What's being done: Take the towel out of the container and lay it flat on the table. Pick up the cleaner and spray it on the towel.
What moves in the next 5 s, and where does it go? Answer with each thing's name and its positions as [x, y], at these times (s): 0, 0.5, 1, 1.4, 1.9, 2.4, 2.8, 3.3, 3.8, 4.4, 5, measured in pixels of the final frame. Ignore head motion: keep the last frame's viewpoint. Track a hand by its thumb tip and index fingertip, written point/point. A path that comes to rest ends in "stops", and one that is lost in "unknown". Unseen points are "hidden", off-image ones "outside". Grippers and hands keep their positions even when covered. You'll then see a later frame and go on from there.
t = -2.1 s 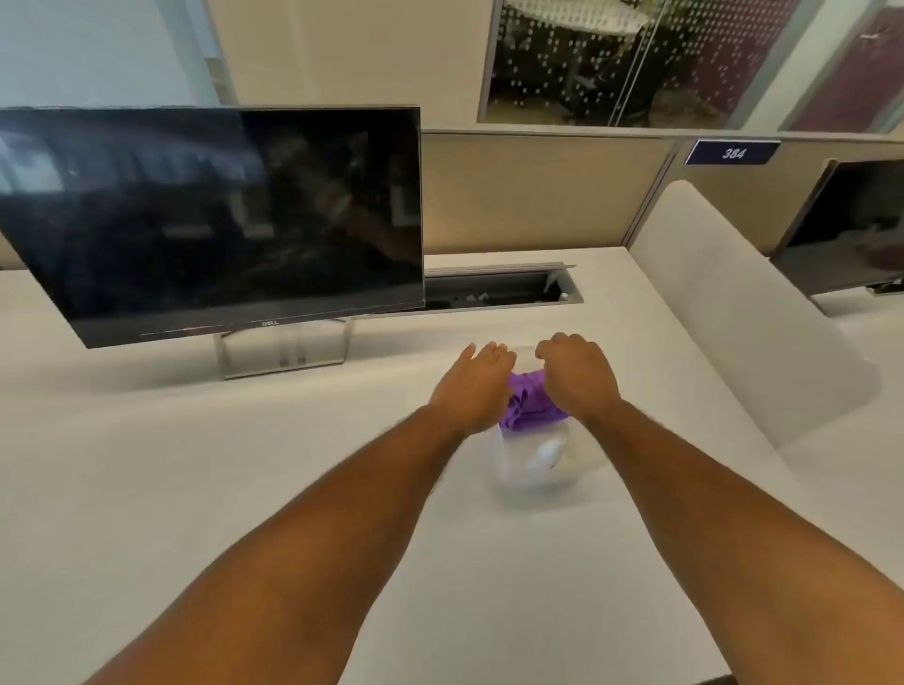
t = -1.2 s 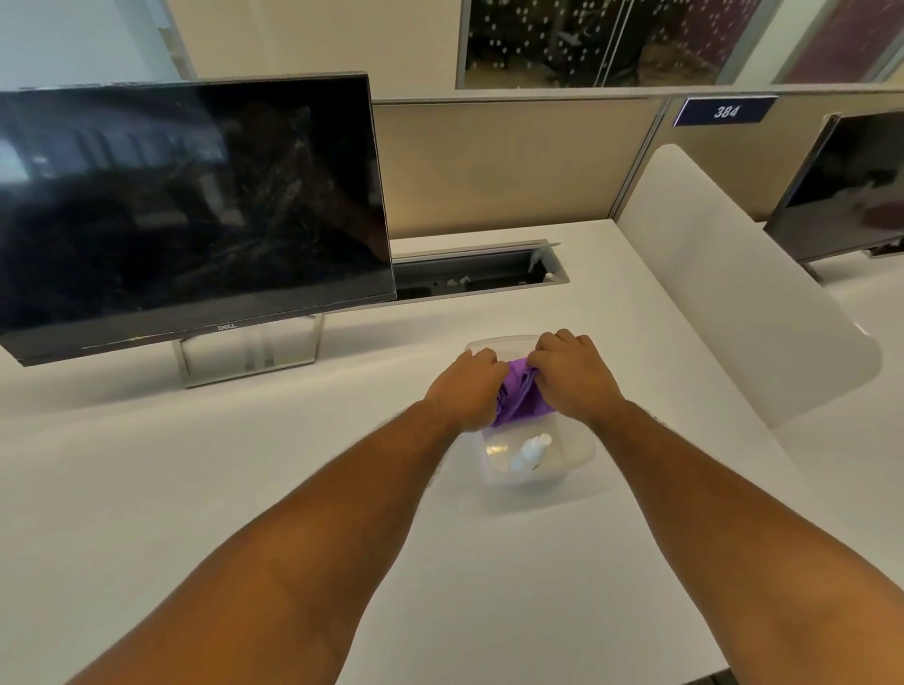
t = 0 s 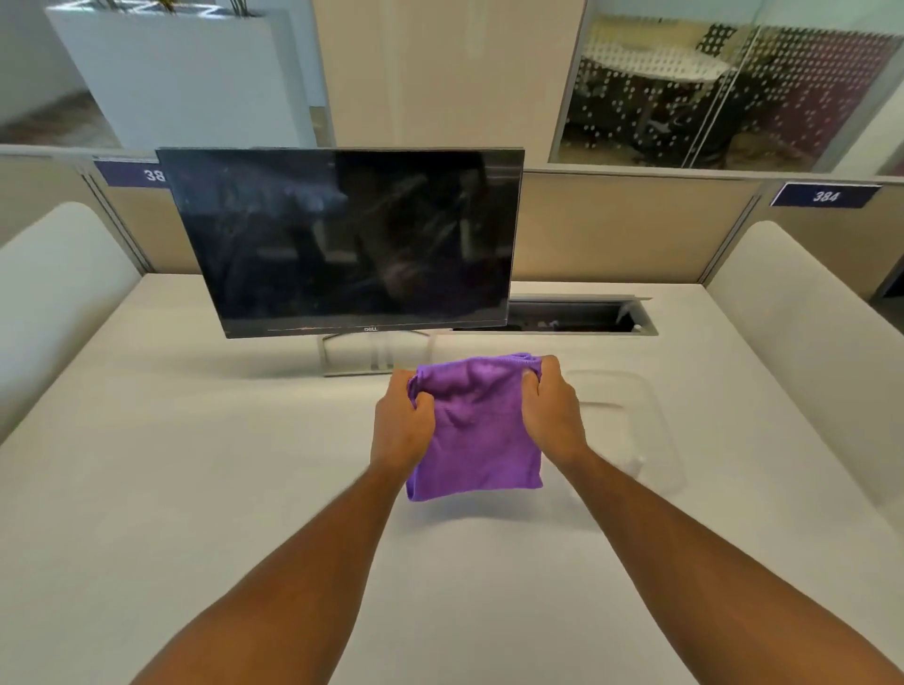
purple towel: [476, 427] [473, 496] [467, 495] [465, 498] [464, 493] [463, 489] [463, 489] [463, 489] [463, 489] [461, 497] [461, 499]
small white spray bottle: [629, 469] [629, 469] [629, 469] [629, 469] [629, 469] [629, 470] [638, 459] [614, 435] [527, 451] [507, 487] [502, 490]
left hand: [418, 394]/[430, 390] [428, 453]/[427, 452] [453, 486]/[445, 444] [457, 501]/[439, 454] [508, 490]/[500, 444] [565, 511]/[590, 462] [564, 512]/[591, 461] [583, 493]/[569, 435] [530, 495]/[518, 474] [445, 525]/[434, 462] [444, 531]/[431, 457]
right hand: [526, 371]/[525, 374] [516, 435]/[514, 433] [480, 486]/[491, 453] [482, 503]/[500, 458] [564, 490]/[569, 476] [615, 469]/[641, 461] [630, 459]/[640, 459] [619, 427]/[646, 398] [510, 441]/[553, 396] [488, 496]/[506, 443] [497, 504]/[504, 445]

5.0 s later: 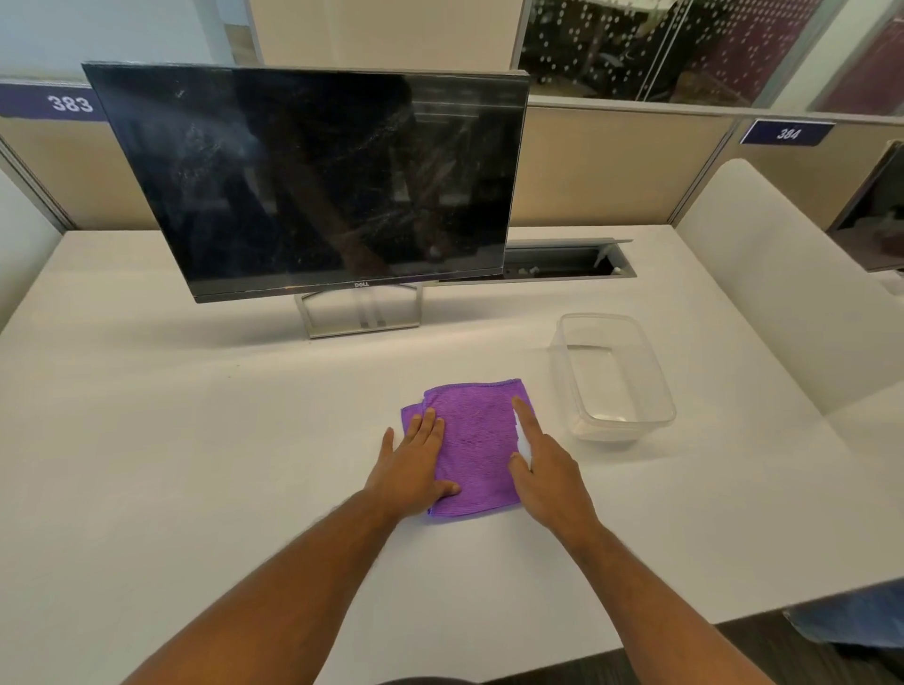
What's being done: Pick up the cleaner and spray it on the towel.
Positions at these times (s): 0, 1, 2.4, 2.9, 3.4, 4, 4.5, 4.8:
small white spray bottle: [523, 438] [516, 446] [526, 428] [586, 453] [620, 461] [611, 465] stops
right hand: [516, 451]/[521, 394] [505, 461]/[513, 405] [518, 438]/[532, 388] [571, 466]/[599, 425] [601, 464]/[623, 451] [583, 474]/[631, 478] [523, 470]/[556, 468] [491, 457]/[497, 465]

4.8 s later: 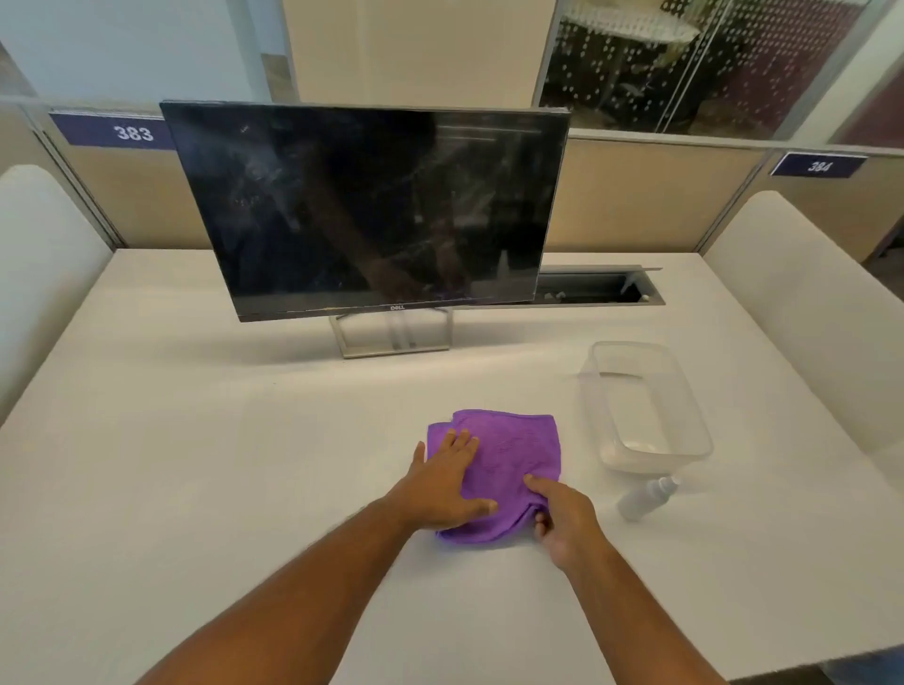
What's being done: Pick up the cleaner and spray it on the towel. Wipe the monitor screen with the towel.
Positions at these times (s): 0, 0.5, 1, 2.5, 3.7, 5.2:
purple towel: [499, 473] [463, 414] [420, 393] [276, 204] [325, 137] [297, 302]
left hand: [496, 502]/[476, 433] [441, 422]/[453, 391] [416, 425]/[424, 381] [194, 88]/[218, 100] [189, 78]/[213, 92] [193, 87]/[203, 83]
right hand: [523, 484]/[529, 492] [498, 402]/[464, 407] [447, 372]/[425, 375] [237, 254]/[208, 201] [302, 172]/[302, 107] [318, 325]/[270, 302]

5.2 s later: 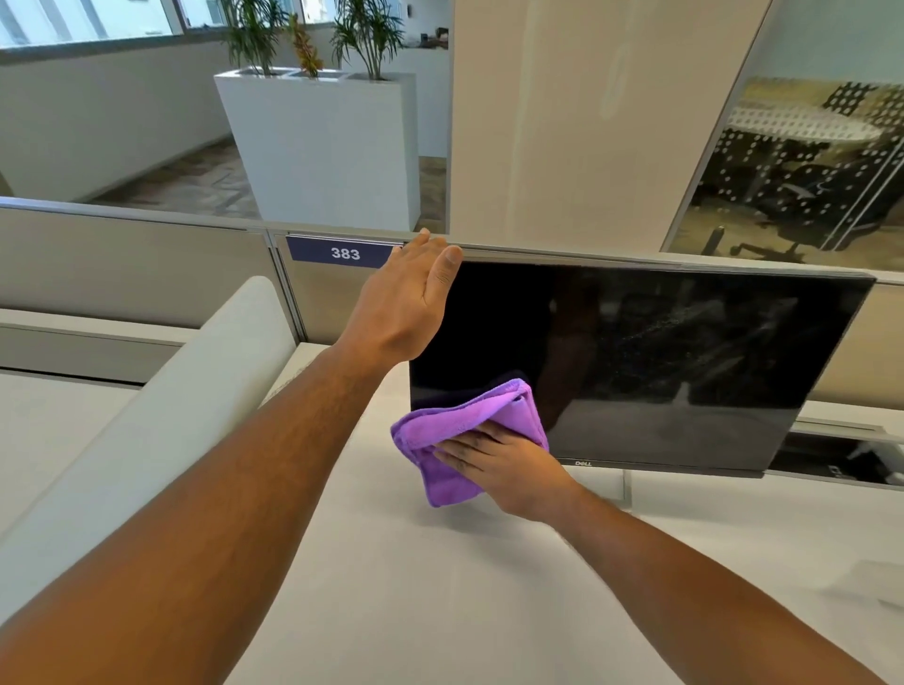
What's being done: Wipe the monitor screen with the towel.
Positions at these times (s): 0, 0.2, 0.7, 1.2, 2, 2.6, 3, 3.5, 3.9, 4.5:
purple towel: [470, 439] [522, 445] [488, 431] [673, 309] [523, 379] [574, 298] [703, 327] [578, 311] [773, 310] [579, 364]
left hand: [451, 252]/[446, 237] [450, 251]/[446, 237] [452, 250]/[449, 238] [452, 259]/[448, 235] [452, 258]/[454, 242] [442, 281]/[451, 242] [444, 283]/[451, 243] [445, 292]/[440, 240] stops
right hand: [488, 467]/[445, 437] [539, 481]/[496, 442] [498, 458]/[458, 421] [626, 323]/[683, 277] [515, 413]/[498, 363] [513, 342]/[556, 283] [654, 335]/[722, 295] [532, 356]/[554, 295] [710, 319]/[785, 277] [550, 399]/[556, 344]

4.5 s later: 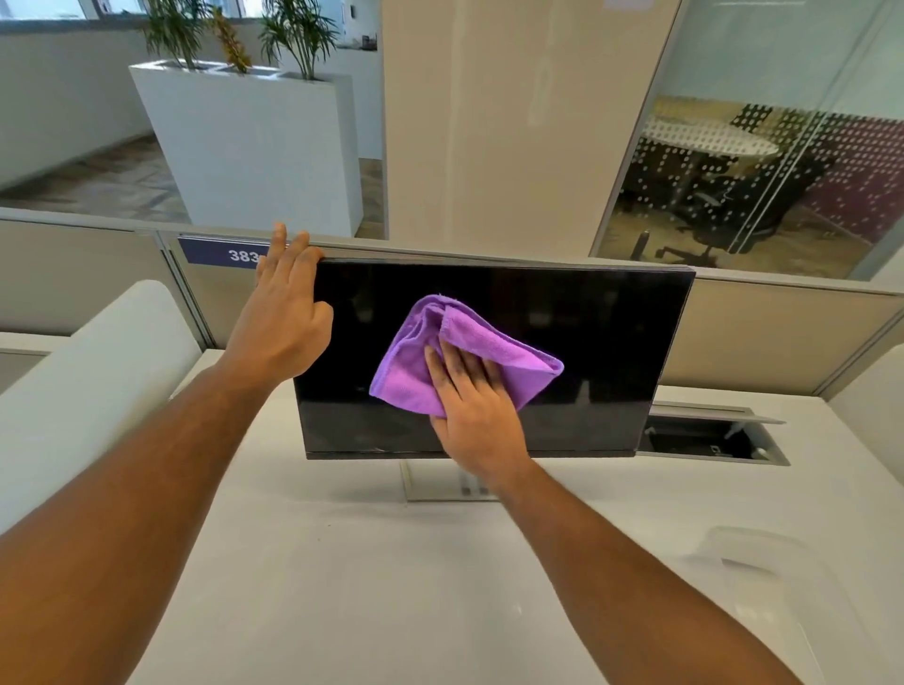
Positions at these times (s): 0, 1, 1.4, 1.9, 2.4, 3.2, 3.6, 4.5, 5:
purple towel: [460, 360] [623, 304] [523, 428] [583, 388] [493, 393] [470, 401] [396, 369] [371, 391] [496, 408]
right hand: [436, 395]/[436, 342] [557, 303]/[615, 273] [514, 461]/[490, 421] [517, 382]/[572, 359] [487, 433]/[463, 386] [459, 438]/[437, 394] [378, 413]/[361, 360] [351, 433]/[331, 384] [476, 439]/[480, 390]

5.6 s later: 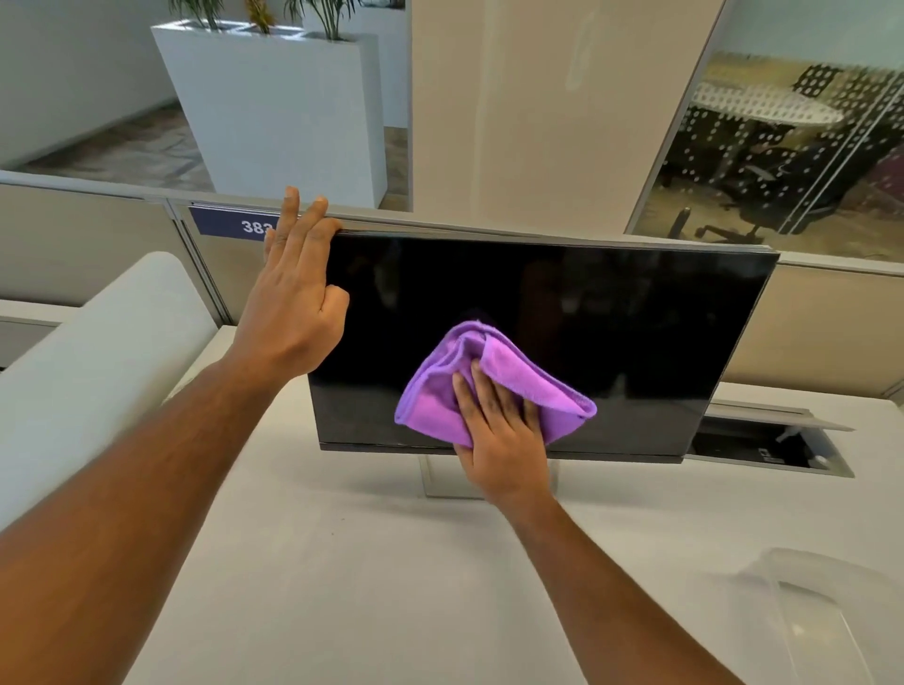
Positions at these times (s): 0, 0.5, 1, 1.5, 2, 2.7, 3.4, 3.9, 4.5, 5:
purple towel: [492, 388] [633, 346] [588, 428] [705, 316] [686, 421] [544, 445] [562, 463] [519, 457] [573, 456] [504, 455]
right hand: [458, 416]/[466, 368] [571, 344]/[636, 314] [551, 439]/[594, 400] [642, 302]/[711, 282] [666, 412]/[722, 408] [495, 459]/[541, 427] [496, 473]/[544, 450] [513, 502]/[511, 449] [556, 475]/[568, 449] [506, 477]/[499, 458]

